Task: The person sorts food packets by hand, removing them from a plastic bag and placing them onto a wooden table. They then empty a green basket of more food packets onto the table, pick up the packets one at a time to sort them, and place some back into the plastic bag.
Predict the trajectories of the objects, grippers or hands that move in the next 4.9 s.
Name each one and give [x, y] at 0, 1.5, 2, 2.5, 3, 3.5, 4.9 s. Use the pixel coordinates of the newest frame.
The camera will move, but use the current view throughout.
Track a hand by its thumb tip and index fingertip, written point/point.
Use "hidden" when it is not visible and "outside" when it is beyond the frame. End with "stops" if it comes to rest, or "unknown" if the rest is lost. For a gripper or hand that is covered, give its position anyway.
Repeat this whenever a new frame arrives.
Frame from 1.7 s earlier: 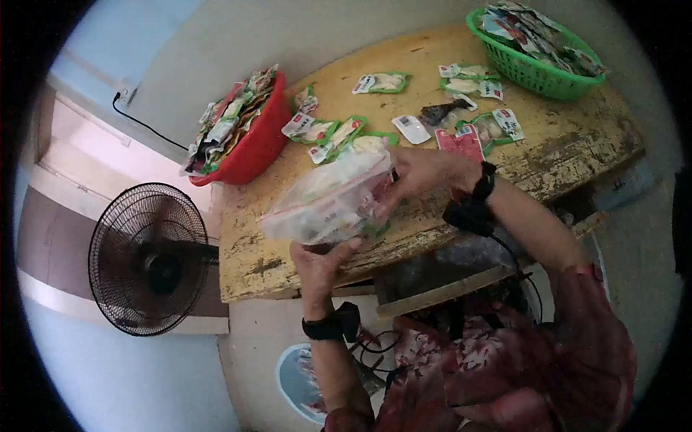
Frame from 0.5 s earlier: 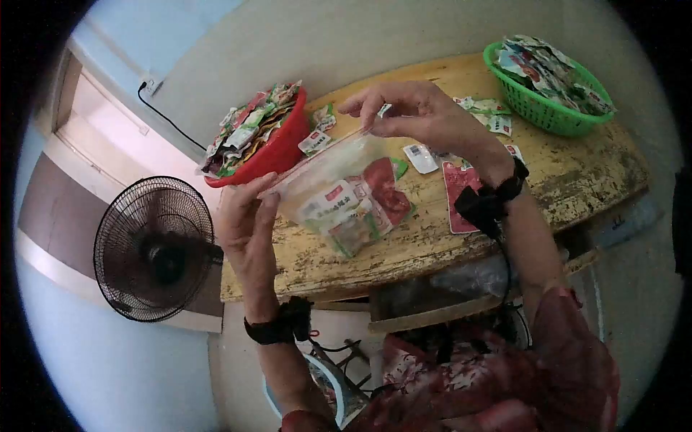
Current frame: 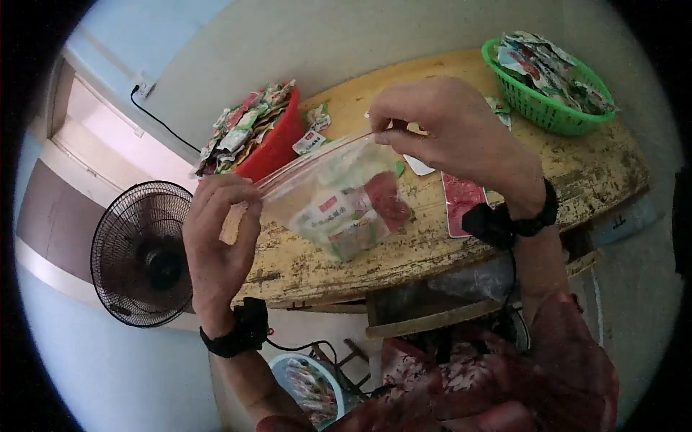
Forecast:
clear zip bag filled with snack packets: [337, 197] [319, 204] [321, 199] [316, 200] [325, 194] [329, 196] [313, 212]
left hand: [254, 205]/[252, 198] [250, 208]/[211, 173] [264, 200]/[273, 198] [244, 197]/[263, 183] [338, 234]/[276, 186] [361, 229]/[327, 213] [349, 253]/[336, 237]
right hand: [384, 135]/[388, 123] [355, 132]/[357, 129] [358, 127]/[358, 121] [347, 131]/[346, 137] [347, 124]/[349, 138] [344, 138]/[346, 146] [333, 144]/[337, 155]

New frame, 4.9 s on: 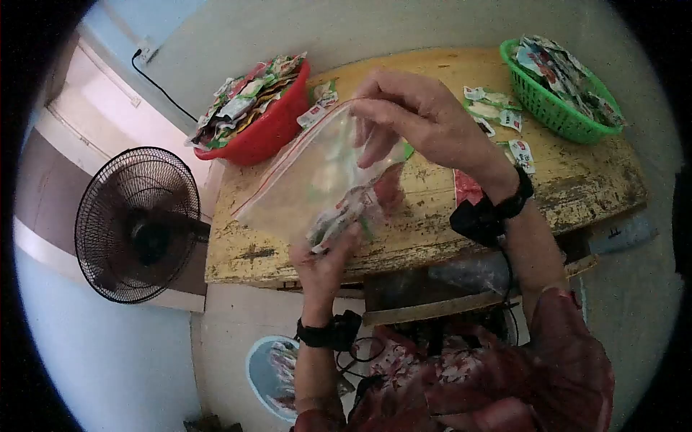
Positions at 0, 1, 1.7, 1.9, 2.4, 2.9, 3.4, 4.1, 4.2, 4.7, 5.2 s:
clear zip bag filled with snack packets: [324, 181] [329, 182] [350, 208] [352, 207] [345, 204] [346, 202] [325, 216] [256, 371] [262, 380] [269, 376] [274, 375]
left hand: [355, 231]/[342, 213] [339, 243]/[297, 194] [331, 244]/[306, 223] [321, 238]/[301, 230] [308, 224]/[281, 195] [343, 216]/[324, 174] [309, 218]/[306, 213] [240, 372]/[245, 382] [246, 379]/[253, 388] [252, 378]/[253, 380] [253, 381]/[241, 381]
right hand: [361, 107]/[362, 120] [353, 118]/[354, 121] [380, 173]/[365, 179] [381, 165]/[366, 173] [377, 189]/[357, 177] [371, 200]/[367, 189] [360, 194]/[344, 178] [365, 177]/[359, 172] [366, 177]/[362, 171] [368, 169]/[365, 166] [363, 175]/[361, 171]

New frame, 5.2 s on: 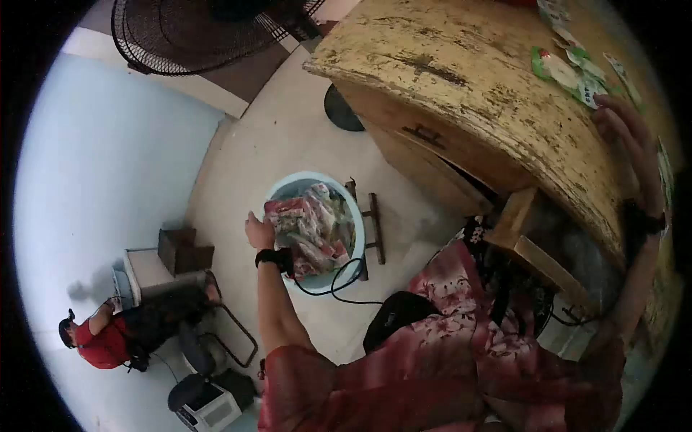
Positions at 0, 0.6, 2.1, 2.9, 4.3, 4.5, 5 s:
clear zip bag: hidden hidden [588, 274] [574, 224] [634, 268] [653, 268] [663, 269]
left hand: [265, 217]/[250, 212] [445, 176]/[445, 153] [609, 275]/[606, 266] [572, 191]/[572, 166] [628, 249]/[644, 218] [646, 274]/[664, 231] unknown
right hand: [609, 113]/[598, 104] [606, 128]/[601, 114] [568, 357]/[589, 346] [668, 282]/[671, 275] unknown

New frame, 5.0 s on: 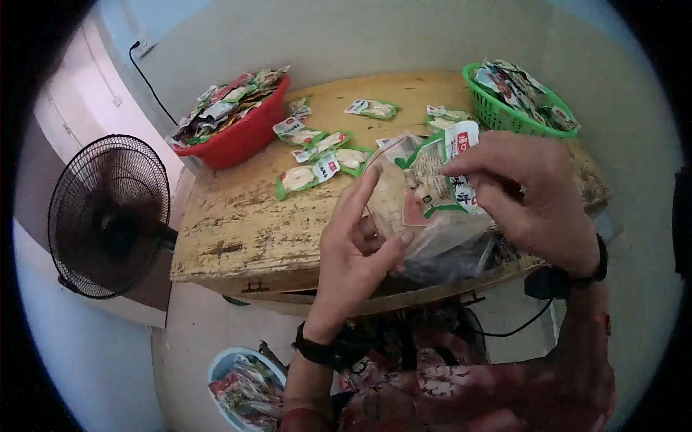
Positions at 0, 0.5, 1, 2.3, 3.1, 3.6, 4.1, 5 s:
clear zip bag: [427, 211] [313, 169] [348, 221] [360, 220] stops
green packet of brownish food chunks: [441, 173] [306, 193] [325, 239] [332, 234] stops
green packet of pale food: [353, 160] [353, 160] [353, 160] [353, 160] [347, 155] [373, 130] [356, 196] [479, 216]
left hand: [405, 233]/[372, 167] [382, 229]/[381, 148] [420, 257]/[422, 208] [342, 246]/[339, 216] [348, 254]/[344, 224] [347, 249]/[341, 218] [376, 211]/[370, 194] [415, 245]/[402, 236]
right hand: [482, 177]/[455, 168] [355, 213]/[335, 192] [379, 235]/[355, 218] [416, 227]/[393, 221] [359, 172]/[371, 158] [397, 117]/[400, 128] [404, 201]/[395, 202] [507, 215]/[493, 203]

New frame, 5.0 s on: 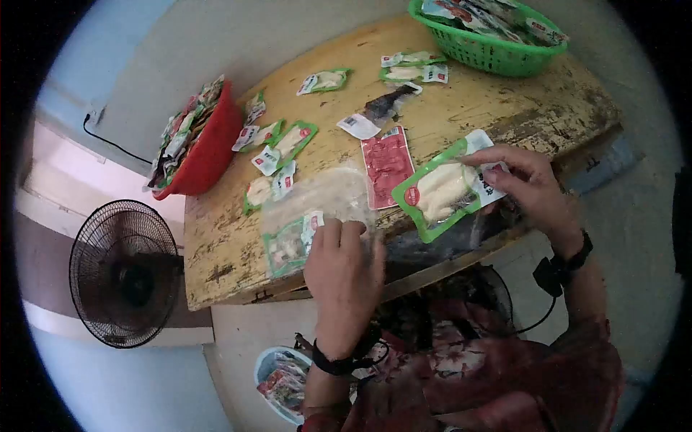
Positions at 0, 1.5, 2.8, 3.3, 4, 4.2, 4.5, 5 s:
clear zip bag: [322, 216] [319, 223] [334, 202] stops
green packet of brownish food chunks: [292, 243] [283, 265] [334, 228] hidden hidden hidden hidden hidden
green packet of pale food: [452, 186] [306, 212] [302, 199] stops
heap of assorted snack packets: [492, 17] [492, 17] [492, 17] [492, 17] [492, 17] [481, 8] [489, 10] [489, 13]
left hand: [379, 237]/[360, 231] [367, 244]/[360, 233] [328, 237]/[317, 206] [330, 240]/[319, 211] stops
right hand: [489, 176]/[469, 163] [355, 238]/[323, 209] [404, 164]/[382, 154] [508, 21]/[502, 15] [521, 35]/[527, 19] [527, 14]/[526, 14] [553, 14]/[553, 4] [575, 35]/[578, 37]

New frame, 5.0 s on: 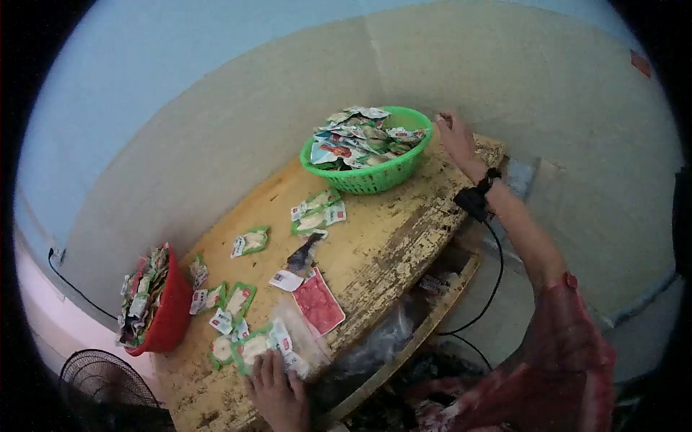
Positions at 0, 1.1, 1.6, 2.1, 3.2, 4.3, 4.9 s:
green plastic basket: [365, 159] [307, 146] [210, 180] [349, 119] [360, 158] stops
red food packet: [318, 302] [318, 302] [318, 302] [318, 302] [318, 302] [318, 302] [337, 322]
heap of assorted snack packets: [362, 138] [296, 170] [268, 243] stops
left hand: [292, 371]/[276, 354] [290, 377]/[275, 356] [291, 377]/[273, 359] [290, 377]/[275, 356] [273, 387]/[260, 363] [236, 406]/[206, 395] [291, 387]/[270, 368]
right hand: [434, 117]/[439, 115] [290, 107]/[295, 89] [197, 194]/[188, 191] [368, 84]/[374, 66] [339, 246]/[320, 234] [338, 288]/[315, 275] [378, 325]/[357, 321]

